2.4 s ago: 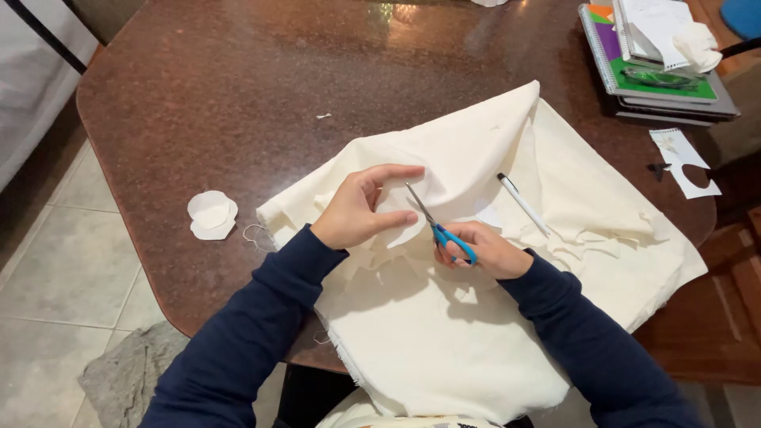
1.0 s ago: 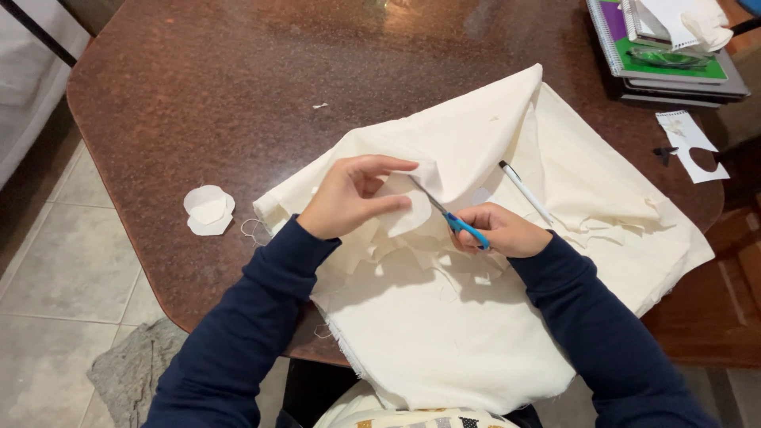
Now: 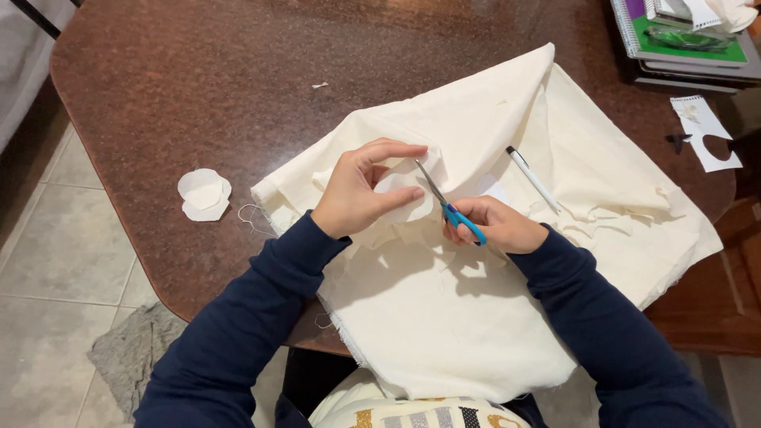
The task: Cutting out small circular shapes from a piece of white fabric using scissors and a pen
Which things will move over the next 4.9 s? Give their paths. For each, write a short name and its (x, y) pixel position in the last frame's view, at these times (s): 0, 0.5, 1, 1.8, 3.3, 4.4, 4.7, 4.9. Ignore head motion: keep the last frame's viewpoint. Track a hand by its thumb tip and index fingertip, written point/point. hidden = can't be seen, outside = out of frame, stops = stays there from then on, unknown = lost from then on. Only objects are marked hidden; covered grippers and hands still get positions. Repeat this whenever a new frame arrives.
blue-handled scissors: (448, 208) (451, 209) (450, 212) (452, 214) (459, 230) (447, 238) stops
small white fabric circle: (407, 195) (402, 193) (402, 199) (401, 202) (403, 230) (402, 241) stops
left hand: (424, 190)/(425, 147) (419, 189)/(420, 145) (421, 196)/(425, 151) (420, 202)/(427, 156) (419, 234)/(439, 194) (418, 247)/(441, 213) stops
right hand: (450, 228)/(453, 238) (454, 231)/(465, 240) (452, 233)/(464, 243) (456, 234)/(469, 243) (467, 253)/(483, 253) (458, 261)/(464, 258) (461, 264)/(468, 261) (466, 262)/(474, 262)

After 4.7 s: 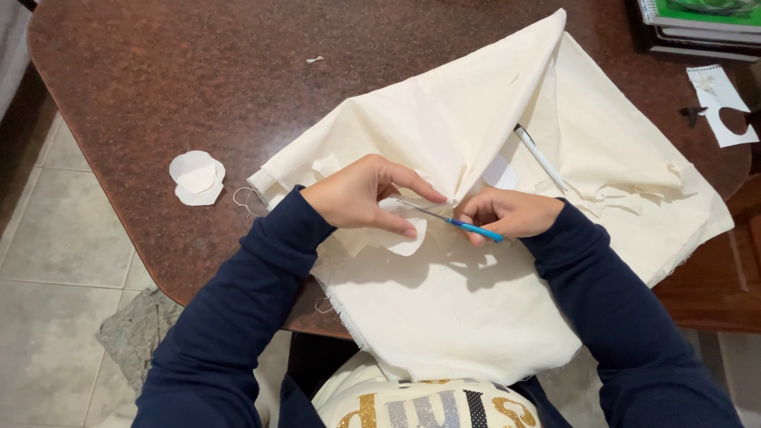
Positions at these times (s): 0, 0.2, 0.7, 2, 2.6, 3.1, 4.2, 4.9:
blue-handled scissors: (453, 221) (454, 220) (473, 176) (464, 180) (469, 185) (467, 203) stops
small white fabric circle: (401, 227) (402, 226) (403, 159) (421, 155) (423, 160) (419, 179) (418, 183) (414, 189)
left hand: (417, 234)/(443, 198) (418, 234)/(445, 196) (408, 139)/(410, 121) (424, 160)/(410, 109) (428, 166)/(422, 113) (441, 182)/(441, 145) (436, 185)/(437, 140) (435, 194)/(445, 147)
right hand: (464, 245)/(471, 242) (470, 243)/(477, 243) (488, 195)/(492, 210) (474, 201)/(467, 215) (480, 207)/(479, 219) (473, 227)/(475, 228) (476, 229)/(490, 230) (478, 234)/(493, 235)

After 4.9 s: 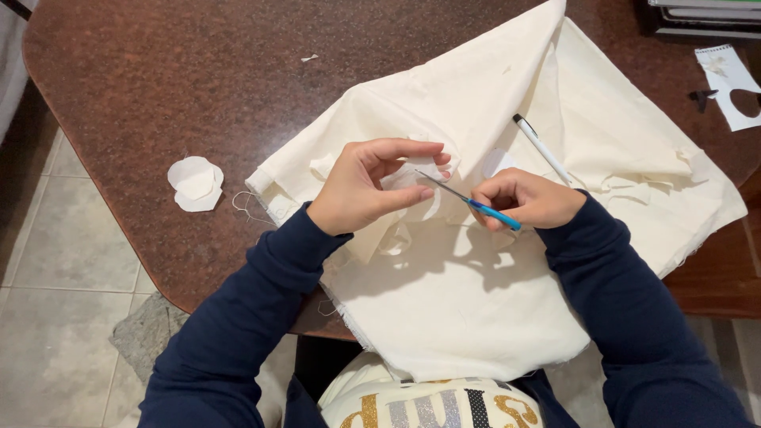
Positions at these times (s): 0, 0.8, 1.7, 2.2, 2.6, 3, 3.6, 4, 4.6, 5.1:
blue-handled scissors: (471, 202) (470, 199) (462, 204) (456, 203) (453, 203) (452, 203) (451, 207) (450, 208) (488, 171) (464, 191)
small white fabric circle: (413, 188) (415, 187) (416, 203) (416, 206) (416, 209) (418, 211) (419, 215) (419, 217) (379, 209) (431, 223)
left hand: (434, 192)/(442, 144) (436, 190)/(443, 152) (429, 192)/(435, 162) (432, 198)/(436, 160) (433, 199)/(437, 164) (434, 203)/(437, 167) (437, 204)/(442, 169) (437, 208)/(442, 171) (400, 206)/(409, 147) (449, 234)/(418, 192)
right hand: (480, 231)/(496, 231) (477, 229)/(496, 228) (471, 233)/(487, 232) (463, 230)/(477, 230) (464, 232)/(477, 230) (460, 232)/(472, 230) (457, 235)/(467, 234) (456, 235)/(469, 235) (509, 194)/(441, 192) (434, 222)/(440, 180)

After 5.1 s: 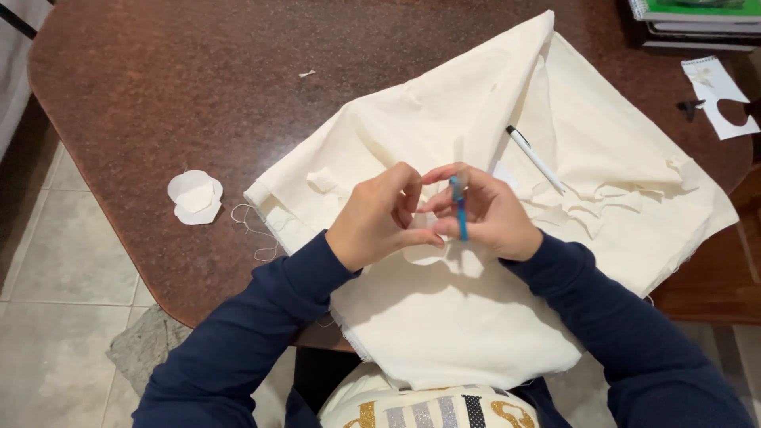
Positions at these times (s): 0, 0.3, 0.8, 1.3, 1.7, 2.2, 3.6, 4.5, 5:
blue-handled scissors: (458, 202) (476, 178) (467, 174) (433, 208) (433, 205) (433, 202) (567, 210) (559, 231) (567, 245)
small white fabric circle: (426, 233) (428, 215) (421, 192) (389, 180) (385, 177) (386, 181) (202, 189) stops
left hand: (443, 244)/(413, 204) (441, 235)/(426, 196) (434, 207)/(429, 195) (410, 165)/(407, 166) (405, 161)/(402, 165) (407, 166)/(404, 170) (419, 226)/(448, 208) (443, 236)/(455, 182) (481, 178)/(473, 188)
right hand: (429, 233)/(434, 191) (441, 206)/(462, 183) (436, 199)/(457, 181) (429, 229)/(420, 236) (429, 221)/(436, 240) (426, 220)/(438, 239) (563, 224)/(529, 241) (568, 265)/(509, 253) (564, 286)/(500, 251)

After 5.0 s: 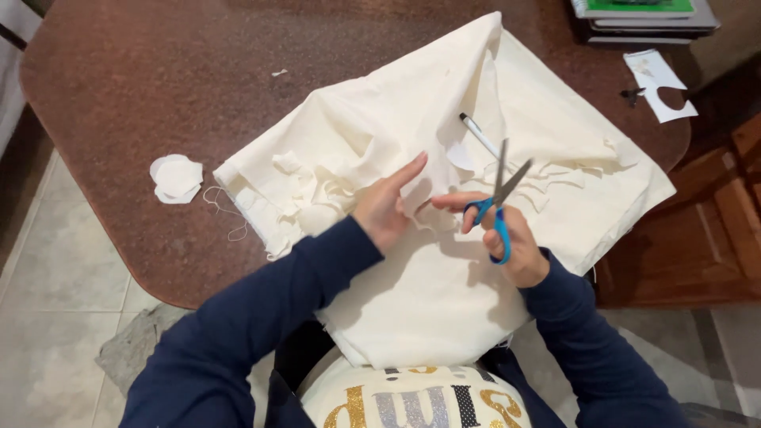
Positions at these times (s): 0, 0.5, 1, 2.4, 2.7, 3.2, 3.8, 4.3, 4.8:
blue-handled scissors: (497, 203) (517, 220) (446, 241) (452, 233) stops
large cream fabric sheet: (434, 195) (428, 192) (424, 193) stops
left hand: (429, 154)/(430, 169) (449, 161)/(425, 183) (433, 183)/(412, 199) (458, 172)/(430, 191) (451, 173)/(426, 193) (456, 177)/(434, 194) (456, 187)/(441, 197) (458, 195)/(450, 198) (459, 200)/(451, 201)
right hand: (490, 236)/(446, 218) (500, 234)/(482, 246) (445, 246)/(430, 282) (447, 241)/(436, 274) (446, 241)/(439, 275) (445, 245)/(442, 279) (447, 243)/(444, 279) stops

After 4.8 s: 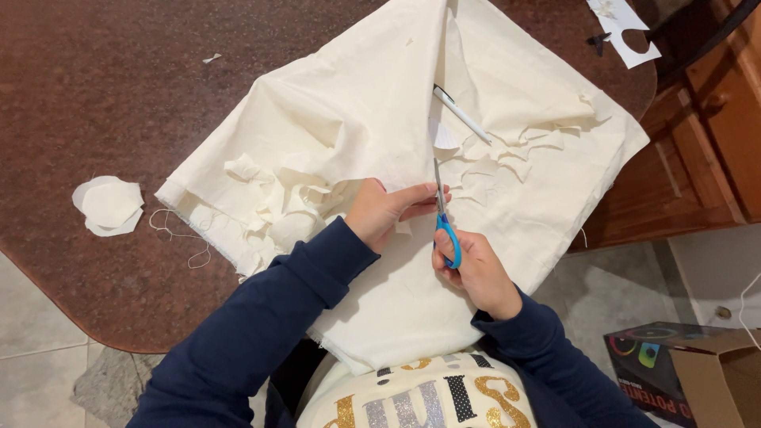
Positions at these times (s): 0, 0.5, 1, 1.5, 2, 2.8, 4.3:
blue-handled scissors: (442, 218) (437, 216) (434, 205) (433, 206) (432, 209) (432, 195) (410, 175)
left hand: (444, 188)/(434, 188) (418, 167)/(389, 186) (419, 165)/(395, 180) (416, 162)/(396, 176) (411, 160)/(390, 173) (421, 158)/(399, 172) (396, 132)/(378, 152)
right hand: (438, 227)/(437, 264) (433, 227)/(433, 262) (431, 214)/(423, 249) (430, 216)/(425, 251) (427, 222)/(429, 254) (432, 201)/(430, 238) (404, 186)/(399, 214)

